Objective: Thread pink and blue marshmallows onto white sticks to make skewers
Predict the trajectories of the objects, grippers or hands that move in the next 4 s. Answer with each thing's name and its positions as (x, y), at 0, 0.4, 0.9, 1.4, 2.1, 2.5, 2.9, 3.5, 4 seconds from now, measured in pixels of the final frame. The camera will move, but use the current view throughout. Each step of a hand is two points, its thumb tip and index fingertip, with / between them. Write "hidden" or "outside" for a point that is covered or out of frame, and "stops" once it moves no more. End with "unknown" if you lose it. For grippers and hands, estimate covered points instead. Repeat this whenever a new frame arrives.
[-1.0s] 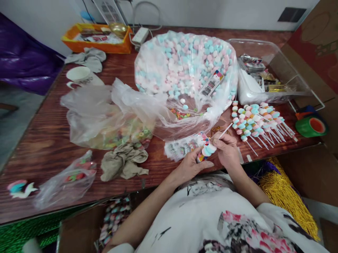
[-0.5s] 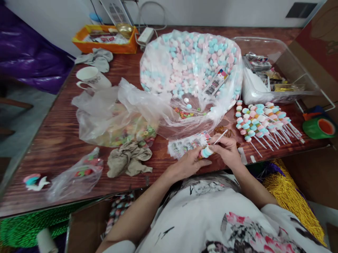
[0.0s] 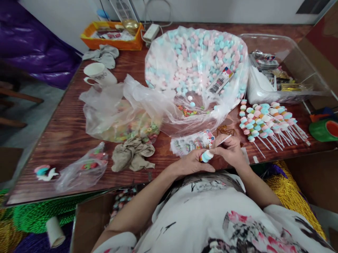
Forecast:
marshmallow skewer: (209, 154) (210, 147) (207, 154) (212, 143) (195, 155) (200, 146) (204, 137) (192, 143) (191, 145)
printed clear candy wrapper: (202, 158) (202, 154) (202, 158) (211, 143) (165, 129) (170, 132) (173, 131) (173, 136) (171, 137)
left hand: (214, 171)/(210, 163) (206, 162)/(209, 142) (211, 165)/(210, 136) (209, 168)/(208, 148) (177, 121)/(189, 135) (180, 127)/(191, 138) (179, 129)/(195, 131) (166, 124)/(174, 132) (168, 124)/(175, 136)
right hand: (210, 151)/(215, 150) (213, 142)/(219, 144) (207, 149)/(214, 149) (215, 144)/(219, 145) (202, 168)/(203, 170) (209, 150)/(211, 151) (215, 145)/(217, 143) (208, 150)/(204, 148) (207, 147)/(205, 146)

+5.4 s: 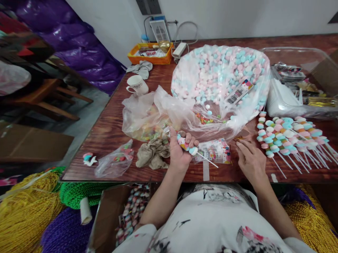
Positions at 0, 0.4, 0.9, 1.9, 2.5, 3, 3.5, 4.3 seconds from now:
marshmallow skewer: (190, 148) (195, 147) (194, 144) (196, 147) (213, 165) (214, 162) (217, 170) (202, 178)
printed clear candy wrapper: (179, 138) (181, 136) (182, 136) (192, 145) (213, 166) (212, 166) (218, 177) (199, 180)
left hand: (171, 128)/(183, 139) (182, 125)/(190, 136) (194, 134)/(194, 143) (212, 154)/(216, 154) (212, 164)/(207, 170) (215, 153)/(216, 157) (217, 161)/(219, 163) (211, 171)/(207, 178)
right hand: (240, 152)/(234, 144) (213, 165)/(207, 158) (215, 159)/(212, 160) (215, 157)/(211, 162) (219, 162)/(217, 167) (220, 156)/(219, 160) (219, 155)/(214, 155) (212, 167)/(213, 168)

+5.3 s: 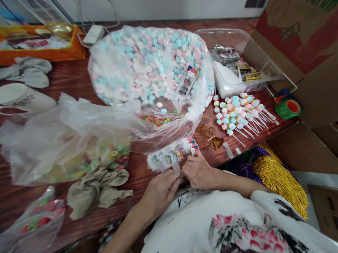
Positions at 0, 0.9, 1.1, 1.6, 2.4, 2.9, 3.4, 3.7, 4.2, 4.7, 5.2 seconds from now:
marshmallow skewer: hidden (171, 163) (171, 168) (178, 164) (171, 161) (173, 165) (177, 171) (177, 167) (179, 166) (184, 170) (180, 197)
printed clear candy wrapper: hidden (170, 164) (170, 169) (178, 162) (173, 157) (174, 163) (176, 175) (177, 169) (179, 166) (184, 170) (174, 200)
gold twist tie: hidden hidden hidden hidden hidden (194, 152) (177, 160) (178, 159) (179, 159) (184, 162) (189, 188)
left hand: (181, 180)/(180, 186) (174, 162)/(178, 163) (177, 164)/(181, 165) (183, 159)/(187, 161) (175, 159)/(179, 159) (178, 161)/(182, 162) (178, 164)/(183, 166) (179, 164)/(180, 171) (179, 164)/(183, 169) (185, 171)/(188, 177) (189, 193)/(188, 195)
right hand: (185, 175)/(187, 175) (200, 147)/(199, 148) (200, 147)/(198, 149) (194, 153)/(193, 158) (200, 152)/(198, 152) (198, 152)/(196, 156) (187, 161)/(176, 162) (186, 162)/(175, 159) (184, 166)/(184, 165) (185, 173)/(191, 174) (195, 190)/(188, 190)

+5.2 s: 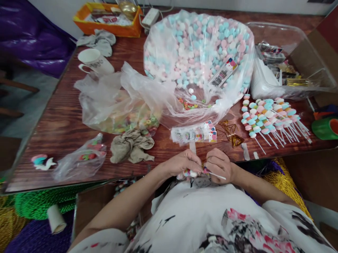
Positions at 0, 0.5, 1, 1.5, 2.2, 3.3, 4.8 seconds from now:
marshmallow skewer: (194, 174) (195, 175) (195, 180) (193, 179) (191, 180) (195, 124) hidden
printed clear candy wrapper: (189, 174) (189, 175) (190, 179) (189, 178) (188, 179) (194, 122) hidden
gold twist tie: (204, 169) (203, 172) hidden hidden hidden (195, 131) hidden
left hand: (203, 173)/(201, 175) (202, 174)/(202, 177) (200, 181)/(201, 183) (199, 181)/(200, 182) (197, 186)/(198, 184) (184, 125)/(194, 116) unknown
right hand: (209, 172)/(203, 170) (211, 171)/(201, 169) (208, 175)/(201, 178) (204, 177)/(197, 180) (203, 179)/(204, 178) (205, 131)/(199, 133) (186, 166)/(182, 169)

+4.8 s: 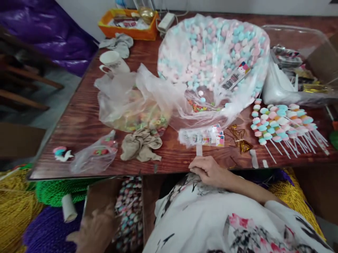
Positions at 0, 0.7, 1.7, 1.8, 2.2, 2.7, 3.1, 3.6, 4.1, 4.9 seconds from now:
marshmallow skewer: hidden hidden hidden hidden hidden (294, 142) (236, 160) (237, 160) (243, 154) (238, 157)
right hand: (191, 169)/(187, 171) (263, 151)/(258, 148) (276, 100)/(272, 101) (271, 103)/(267, 101) (270, 104)/(270, 108) (330, 142)/(323, 142) (241, 165)/(237, 165) (243, 164)/(240, 164) (250, 152)/(248, 152) (244, 160)/(243, 158)

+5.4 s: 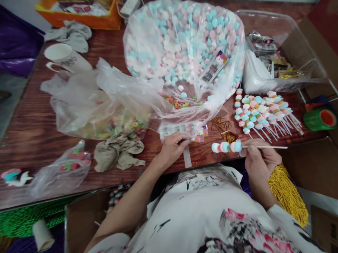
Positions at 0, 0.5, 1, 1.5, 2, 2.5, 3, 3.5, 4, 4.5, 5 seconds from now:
marshmallow skewer: (234, 147) (220, 141) (216, 143) (215, 146) (212, 148) (211, 145) (207, 145) (204, 151) (207, 144) (208, 148) (205, 149)
printed clear candy wrapper: (192, 139) (195, 143) (198, 146) (196, 150) (197, 153) (199, 153) (194, 150) (197, 156) (196, 152) (194, 155) (193, 151)
left hand: (190, 141)/(189, 143) (194, 146)/(195, 148) (195, 149)/(197, 151) (206, 155)/(203, 152) (206, 155)/(198, 155) (204, 155)/(200, 154) (210, 156)/(201, 153) (214, 168)/(204, 162) (201, 158)/(203, 136) (207, 160)/(199, 160) (199, 150)/(195, 154)
right hand: (248, 146)/(246, 147) (232, 141)/(230, 142) (230, 142)/(229, 143) (232, 141)/(232, 140) (225, 141)/(227, 142) (221, 137)/(223, 139) (214, 141)/(218, 145) (208, 148)/(211, 152) (214, 135)/(218, 141) (218, 143)/(218, 146) (214, 146)/(217, 153)

